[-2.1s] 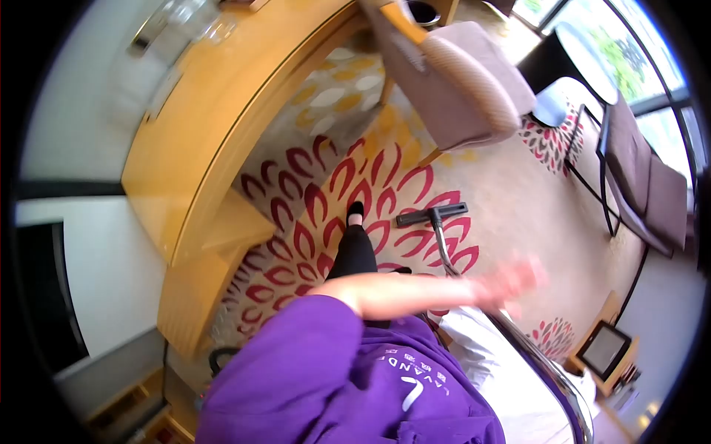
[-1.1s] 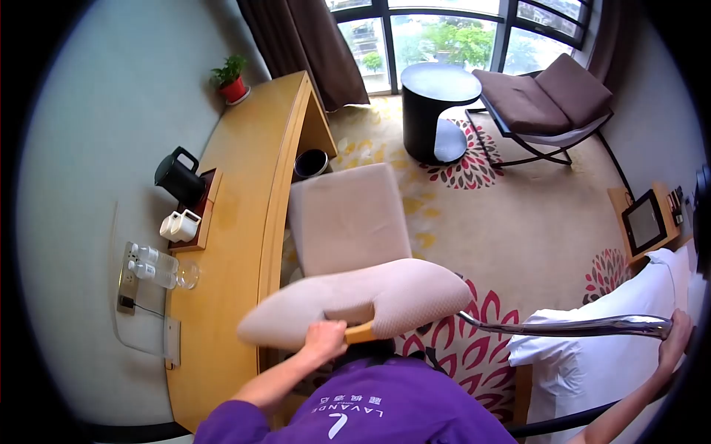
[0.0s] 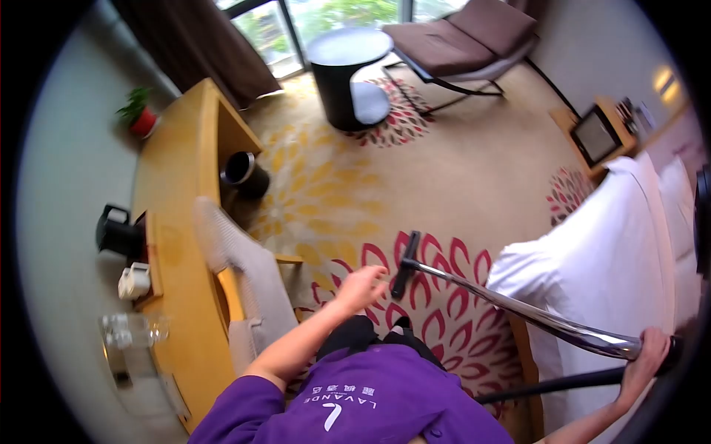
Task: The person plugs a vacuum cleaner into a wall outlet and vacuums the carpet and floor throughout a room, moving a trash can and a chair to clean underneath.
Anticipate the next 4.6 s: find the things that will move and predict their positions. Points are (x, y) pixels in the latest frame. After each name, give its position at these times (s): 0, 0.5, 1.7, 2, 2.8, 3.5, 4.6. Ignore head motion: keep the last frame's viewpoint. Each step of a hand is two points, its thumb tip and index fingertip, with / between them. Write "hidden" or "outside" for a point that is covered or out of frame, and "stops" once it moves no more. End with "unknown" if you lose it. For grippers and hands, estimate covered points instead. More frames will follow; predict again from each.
chrome vacuum wand with floor head and hose: (517, 307) (518, 365) (525, 353) (481, 315) outside outside outside
left hand: (387, 289)/(386, 274) (499, 362)/(507, 355) (520, 364)/(524, 358) (461, 304)/(467, 296) outside (476, 443)/(481, 440) outside/(449, 443)
right hand: (644, 345)/(646, 340) outside/(618, 425) (583, 427)/(591, 415) (525, 386)/(535, 373) unknown

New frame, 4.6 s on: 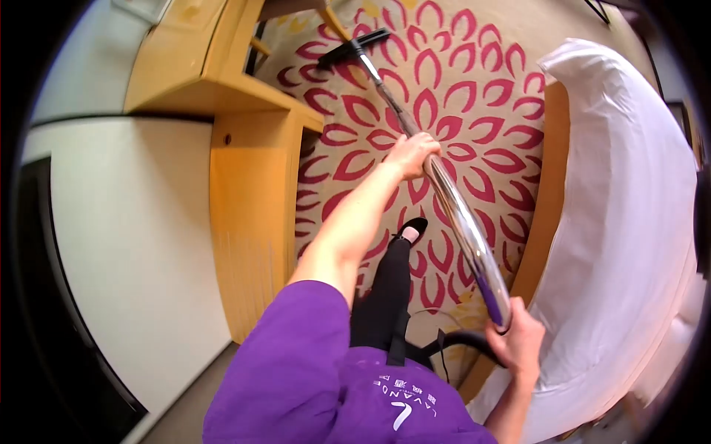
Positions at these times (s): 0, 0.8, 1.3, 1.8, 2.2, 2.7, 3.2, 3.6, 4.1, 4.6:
chrome vacuum wand with floor head and hose: (431, 166) (384, 322) (362, 379) (439, 425) (392, 429) (435, 409) (389, 414) (386, 407) (471, 426) (524, 335)

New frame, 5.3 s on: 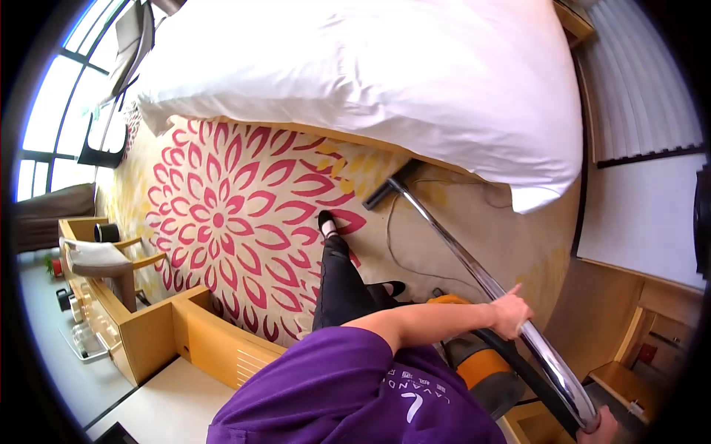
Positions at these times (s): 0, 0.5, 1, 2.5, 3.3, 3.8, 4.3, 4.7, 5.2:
chrome vacuum wand with floor head and hose: (500, 300) (568, 310) (609, 270) (585, 272) (557, 333) (556, 323) (558, 321) (575, 311) (585, 338)
orange and grey vacuum canister: (475, 357) (475, 357) (484, 376) (577, 367) (563, 381) (579, 376) (571, 381) (578, 379) (584, 362)
left hand: (513, 332)/(524, 323) (552, 309)/(558, 295) (595, 289)/(590, 282) (580, 286)/(582, 279) (557, 323)/(565, 313) (558, 318)/(562, 307) (562, 315)/(565, 307) (573, 317)/(576, 308) (587, 332)/(589, 323)
right hand: (589, 424)/(594, 419) (594, 429)/(599, 439) (510, 393)/(518, 401) (593, 383)/(600, 378) (576, 413)/(579, 412) (595, 395)/(595, 396) (583, 407)/(585, 407) (590, 397)/(589, 399) (605, 380)/(604, 387)

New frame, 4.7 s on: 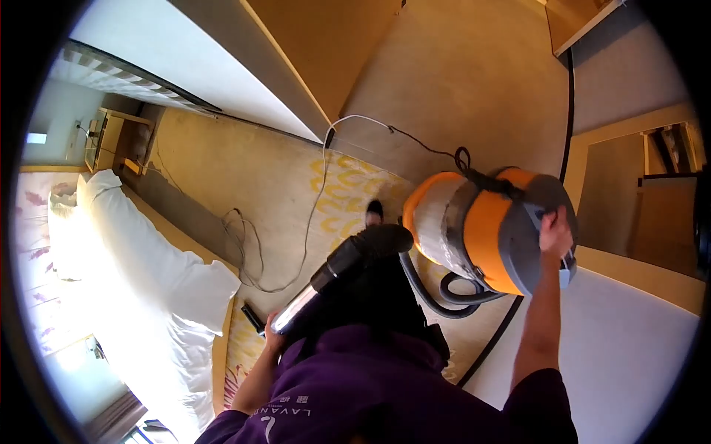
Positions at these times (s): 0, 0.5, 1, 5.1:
chrome vacuum wand with floor head and hose: (291, 311) (322, 316) (350, 197) (238, 309)
orange and grey vacuum canister: (489, 231) (488, 157) (498, 140) (498, 140)
left hand: (293, 323)/(285, 312) (315, 307)/(302, 300) (384, 213)/(384, 187) (249, 333)/(258, 329)
right hand: (551, 211)/(558, 207) (550, 108)/(568, 105) (568, 54)/(559, 4) (239, 441)/outside

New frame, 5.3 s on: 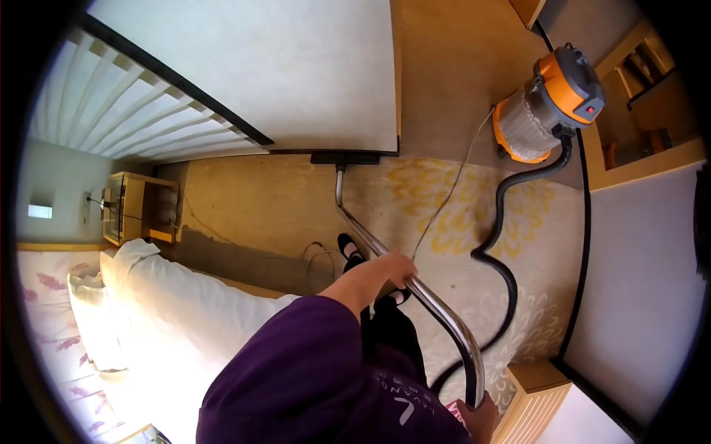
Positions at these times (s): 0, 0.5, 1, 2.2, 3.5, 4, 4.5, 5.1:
chrome vacuum wand with floor head and hose: (413, 283) (378, 283) (215, 239) (177, 223) (346, 220) (440, 236) (475, 139) (344, 200)
left hand: (401, 289)/(407, 282) (404, 299)/(404, 287) (237, 240)/(229, 234) (182, 233)/(182, 224) (361, 215)/(353, 202) (455, 237)/(448, 226) (519, 124)/(517, 114) (354, 209)/(348, 201)
right hand: (459, 405)/(475, 400) (532, 411)/(550, 385) (231, 173)/(225, 176) (183, 222)/(189, 215) (499, 129)/(478, 107) (575, 193)/(563, 183) (628, 53)/(620, 40) (405, 114)/(405, 114)

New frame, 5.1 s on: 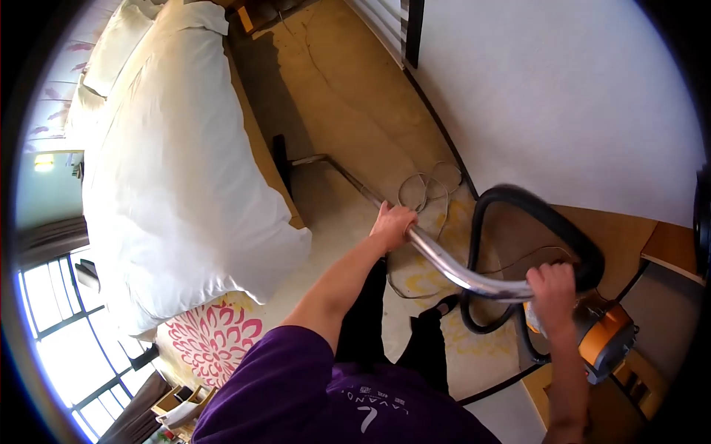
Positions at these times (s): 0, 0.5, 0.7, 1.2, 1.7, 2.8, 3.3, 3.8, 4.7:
chrome vacuum wand with floor head and hose: (413, 235) (467, 331) (525, 364) (490, 405) (448, 409) (607, 360) (570, 374) (637, 358) (524, 417)
left hand: (408, 233)/(412, 223) (449, 328)/(457, 319) (528, 377)/(535, 369) (494, 409)/(499, 400) (446, 395)/(447, 391) (618, 366)/(622, 357) (564, 366)/(568, 360) (642, 357)/(644, 351) (520, 404)/(518, 402)
right hand: (536, 280)/(536, 280) (542, 397)/(545, 393) (594, 428)/(599, 422) (575, 443)/(583, 436) (521, 433)/(524, 431) unknown

